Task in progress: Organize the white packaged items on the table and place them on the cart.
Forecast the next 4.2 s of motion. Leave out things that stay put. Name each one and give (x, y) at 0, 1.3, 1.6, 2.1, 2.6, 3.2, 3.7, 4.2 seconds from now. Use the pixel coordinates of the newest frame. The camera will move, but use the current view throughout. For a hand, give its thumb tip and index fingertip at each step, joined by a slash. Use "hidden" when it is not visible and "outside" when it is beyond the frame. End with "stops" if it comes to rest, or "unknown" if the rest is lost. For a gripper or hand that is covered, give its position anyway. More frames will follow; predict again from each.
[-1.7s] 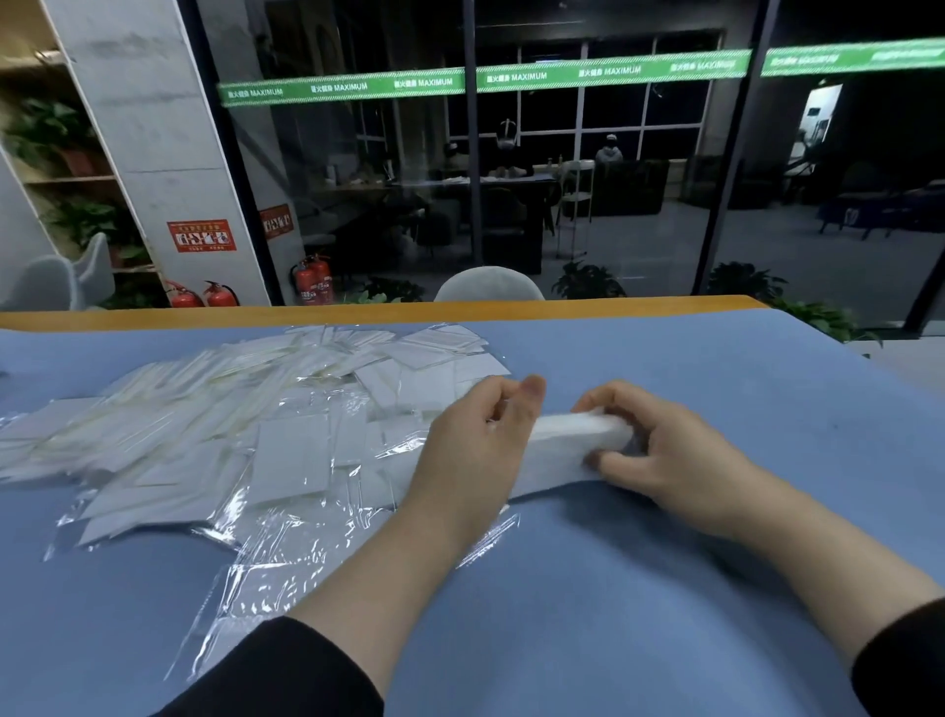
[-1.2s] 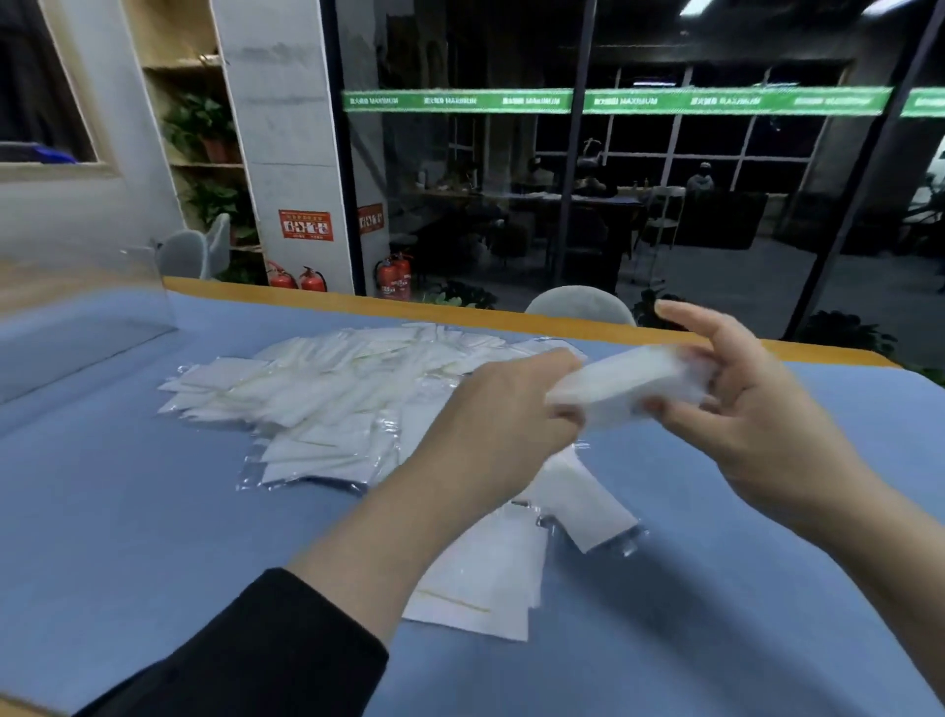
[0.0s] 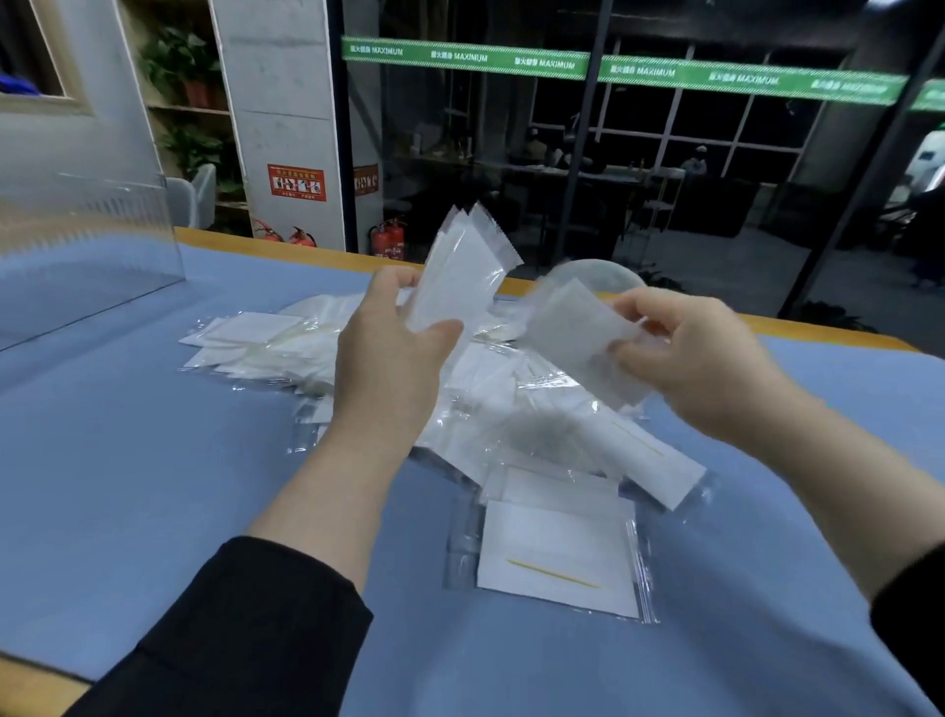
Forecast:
stack of white packets: (450, 288) (526, 375) (525, 372) (518, 353) (551, 365) (575, 428) (574, 428) (588, 401)
white plastic-wrapped packet: (638, 455) (602, 439) (597, 436) (581, 433) (574, 434) hidden hidden hidden
left hand: (459, 314)/(433, 282) (496, 381)/(508, 349) (495, 379)/(505, 348) (500, 365)/(499, 326) (521, 387)/(537, 351) (614, 380)/(594, 393) (558, 347)/(572, 381) (560, 414)/(563, 379)
right hand: (612, 345)/(594, 334) (608, 431)/(636, 425) (606, 444)/(600, 383) (615, 439)/(584, 366) (606, 441)/(593, 392) (564, 471)/(587, 335) (588, 446)/(587, 381) (603, 410)/(626, 335)

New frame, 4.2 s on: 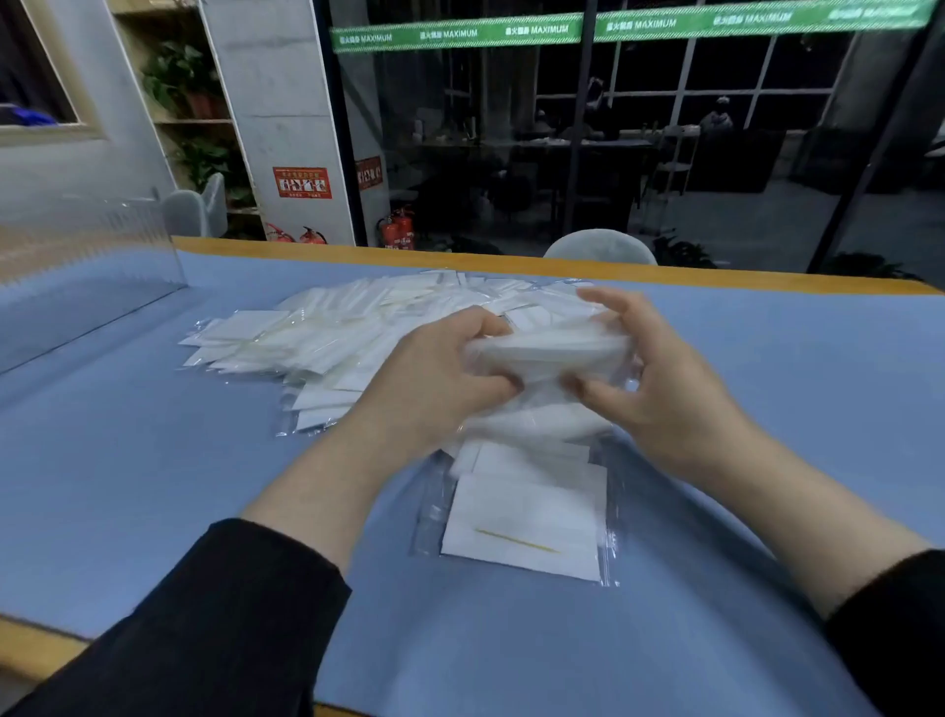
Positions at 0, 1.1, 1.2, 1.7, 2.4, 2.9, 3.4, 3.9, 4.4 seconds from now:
stack of white packets: (543, 370) (328, 431) (340, 437) (437, 499) (480, 512) (472, 506) (371, 423) (351, 424) (431, 465)
white packets with toothpick: (526, 517) (565, 434) (539, 452) hidden hidden hidden hidden hidden hidden
white plastic-wrapped packet: hidden hidden hidden hidden (532, 407) (532, 407) (537, 403) (520, 380) hidden
left hand: (518, 385)/(516, 350) (316, 473)/(278, 405) (332, 476)/(291, 404) (430, 493)/(403, 420) (411, 424)/(425, 452) (450, 544)/(454, 448) (355, 452)/(330, 411) (346, 446)/(299, 390) (385, 480)/(386, 429)
right hand: (560, 378)/(575, 300) (591, 453)/(582, 424) (583, 461)/(596, 466) (469, 532)/(499, 392) (486, 551)/(491, 463) (511, 532)/(490, 460) (512, 422)/(574, 370) (580, 392)/(573, 404) (456, 490)/(498, 348)

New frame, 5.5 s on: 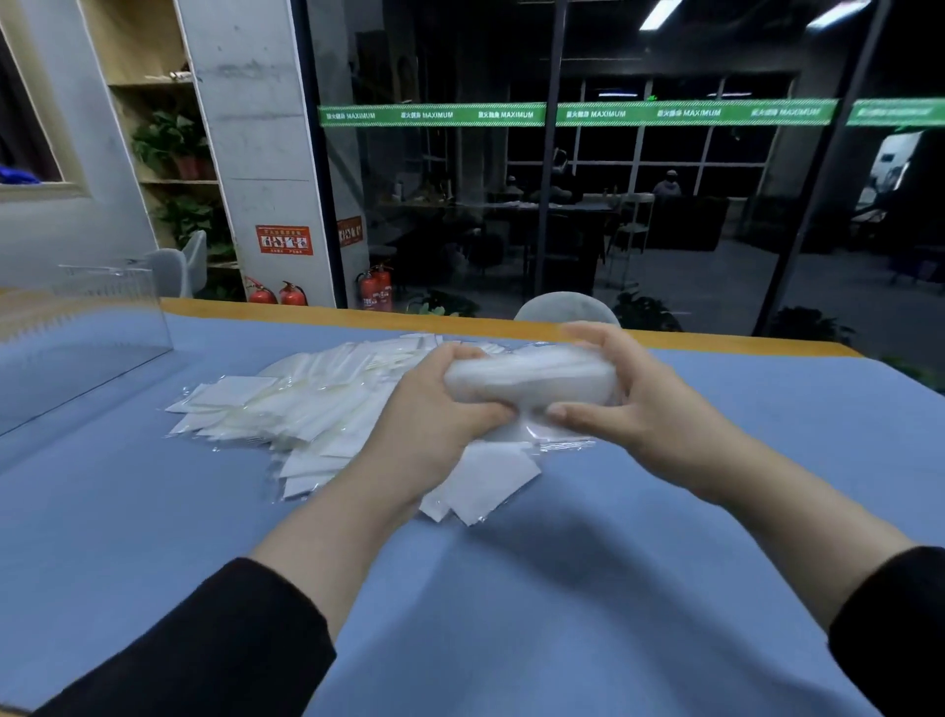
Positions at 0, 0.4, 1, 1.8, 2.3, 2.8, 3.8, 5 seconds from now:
stack of white packets: (529, 387) (462, 339) (453, 341) (695, 457) (727, 491) (725, 497) (727, 505) (889, 493)
left hand: (511, 415)/(494, 371) (446, 355)/(425, 333) (440, 354)/(419, 333) (674, 460)/(661, 414) (685, 408)/(692, 452) (670, 409)/(693, 455) (680, 426)/(684, 458) (852, 540)/(827, 424)
right hand: (546, 405)/(554, 339) (524, 375)/(545, 336) (555, 358)/(552, 356) (738, 495)/(764, 467) (723, 510)/(742, 422) (730, 526)/(730, 454) (740, 529)/(747, 447) (912, 541)/outside

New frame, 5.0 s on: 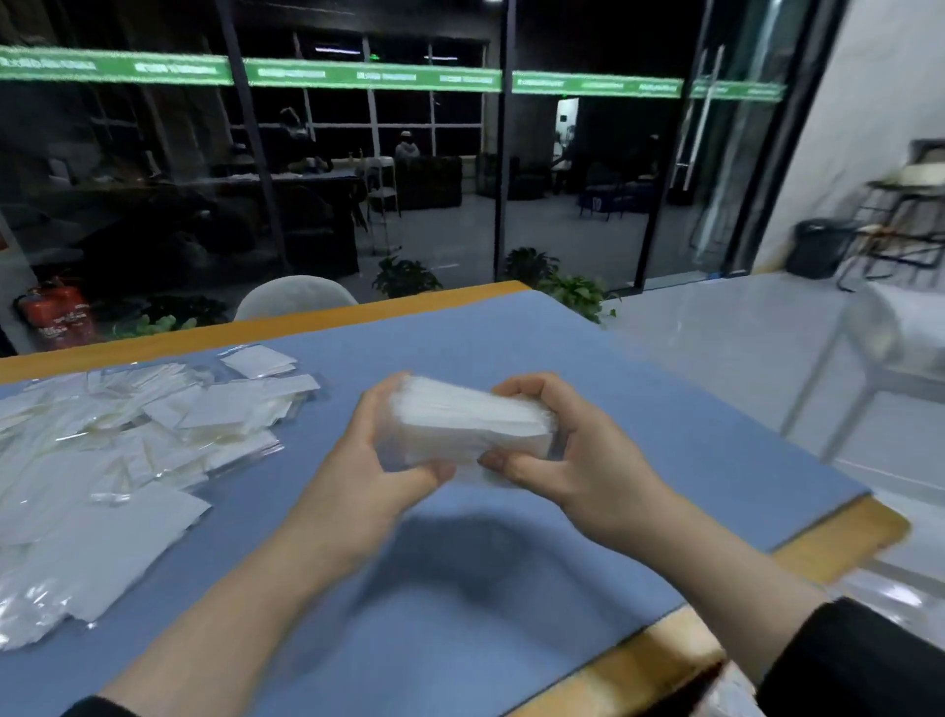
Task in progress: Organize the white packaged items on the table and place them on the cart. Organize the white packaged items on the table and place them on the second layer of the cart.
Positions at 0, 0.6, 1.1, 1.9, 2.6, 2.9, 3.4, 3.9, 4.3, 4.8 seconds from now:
stack of white packets: (470, 426) outside outside outside outside outside outside outside outside outside
left hand: (460, 470)/(427, 381) outside outside (937, 412)/(893, 383) outside outside outside outside outside outside
right hand: (485, 459)/(494, 405) outside outside outside outside outside outside outside outside outside

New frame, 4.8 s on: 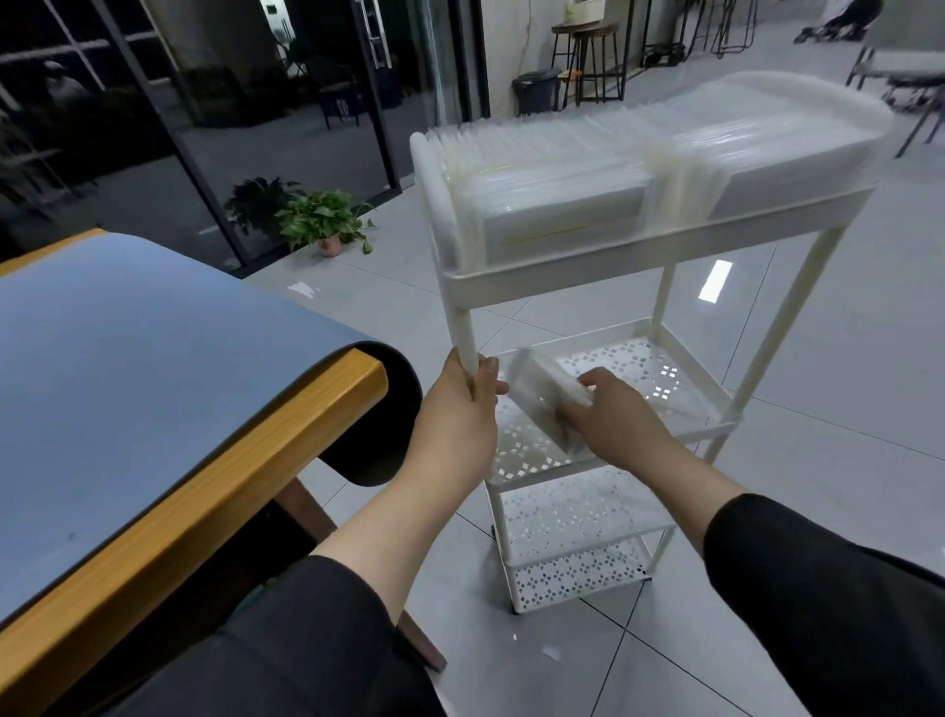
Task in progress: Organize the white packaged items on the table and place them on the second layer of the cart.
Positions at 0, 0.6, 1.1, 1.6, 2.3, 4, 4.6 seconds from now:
stack of white packets: (546, 396) (508, 373) (499, 372) (493, 375) (503, 386) (492, 379) (500, 383)
white tiered cart: (613, 370) (608, 349) stops
left hand: (488, 351)/(494, 361) (443, 406)/(460, 403) (482, 370)/(497, 379) (482, 375)/(486, 382) (529, 436)/(494, 377) (499, 405)/(496, 394) (477, 441)/(468, 396)
right hand: (558, 404)/(575, 388) (515, 389)/(534, 368) (484, 388)/(507, 368) (472, 390)/(494, 360) (528, 355)/(517, 387) (504, 407)/(501, 367) (510, 422)/(510, 363)

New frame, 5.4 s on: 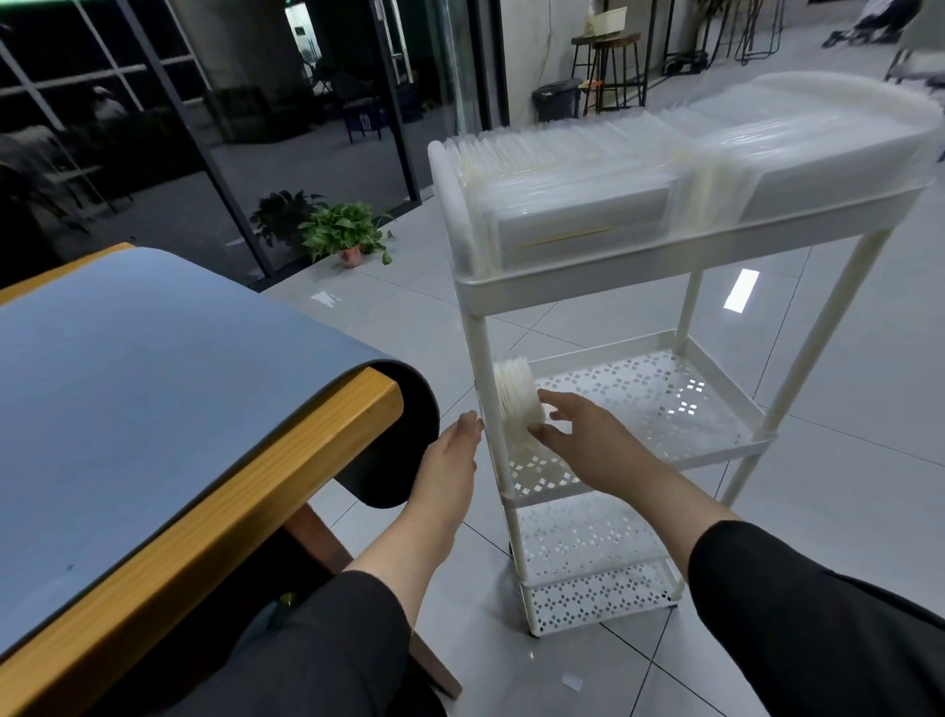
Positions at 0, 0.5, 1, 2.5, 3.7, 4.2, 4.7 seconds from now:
left hand: (475, 417)/(485, 413) (477, 392)/(499, 402) (475, 402)/(486, 397) (469, 440)/(471, 427) unknown
right hand: (530, 422)/(534, 386) (517, 432)/(517, 399) (516, 425)/(527, 393) (526, 412)/(539, 378) unknown

